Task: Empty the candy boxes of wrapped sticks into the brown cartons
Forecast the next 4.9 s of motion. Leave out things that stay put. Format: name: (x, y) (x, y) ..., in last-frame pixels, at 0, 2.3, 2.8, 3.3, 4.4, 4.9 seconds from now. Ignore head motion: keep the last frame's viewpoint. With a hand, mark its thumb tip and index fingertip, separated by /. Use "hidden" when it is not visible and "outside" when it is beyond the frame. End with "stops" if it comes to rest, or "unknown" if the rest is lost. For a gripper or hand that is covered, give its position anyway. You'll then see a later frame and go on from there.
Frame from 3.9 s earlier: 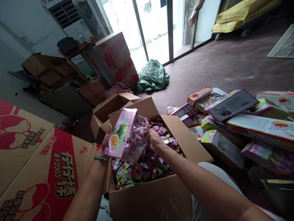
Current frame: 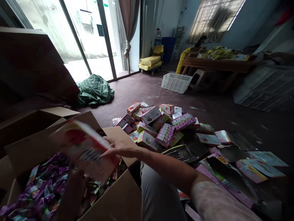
orange and white candy box: (85, 150) (54, 166) (24, 173) (52, 175) hidden outside
pile of wrapped candy sticks: (46, 187) (46, 187) (46, 187) (46, 187) (76, 174) outside
right hand: (103, 158)/(99, 142) (73, 151)/(78, 156) (64, 155)/(67, 159) (62, 168)/(59, 168) (38, 220)/(39, 201) outside

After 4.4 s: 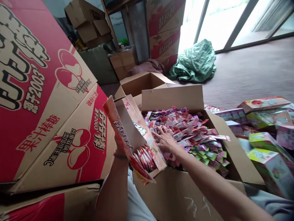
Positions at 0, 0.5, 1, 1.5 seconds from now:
orange and white candy box: hidden (141, 136) (137, 150) (128, 135)
pile of wrapped candy sticks: (186, 138) (183, 143) stops
right hand: (152, 144)/(152, 133) (158, 147)/(159, 155) unknown

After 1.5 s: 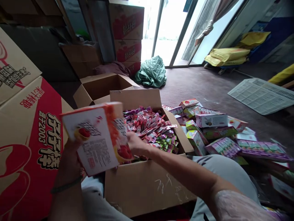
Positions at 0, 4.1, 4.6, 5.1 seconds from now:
orange and white candy box: (96, 138) outside outside hidden
purple passion fruit candy box: (223, 147) (237, 146) (245, 121) (141, 147)
pile of wrapped candy sticks: (149, 130) (149, 130) (153, 132) (178, 131)

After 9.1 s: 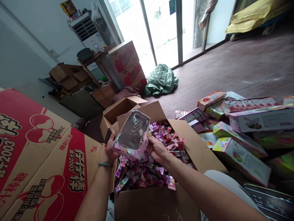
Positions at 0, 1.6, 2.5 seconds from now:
purple passion fruit candy box: (133, 133) (108, 150) (93, 156)
pile of wrapped candy sticks: (152, 161) (152, 161) (150, 155)
left hand: (114, 130)/(127, 132) (98, 163)/(100, 158) (82, 165)/(86, 157)
right hand: (146, 135)/(146, 133) (134, 160)/(137, 158) (131, 186)/(126, 165)

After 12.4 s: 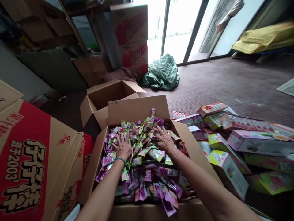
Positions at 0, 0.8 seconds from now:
pile of wrapped candy sticks: (142, 158) (144, 165)
left hand: (129, 142)/(128, 132) (153, 159)/(143, 141)
right hand: (153, 139)/(152, 131) (146, 133)/(146, 123)

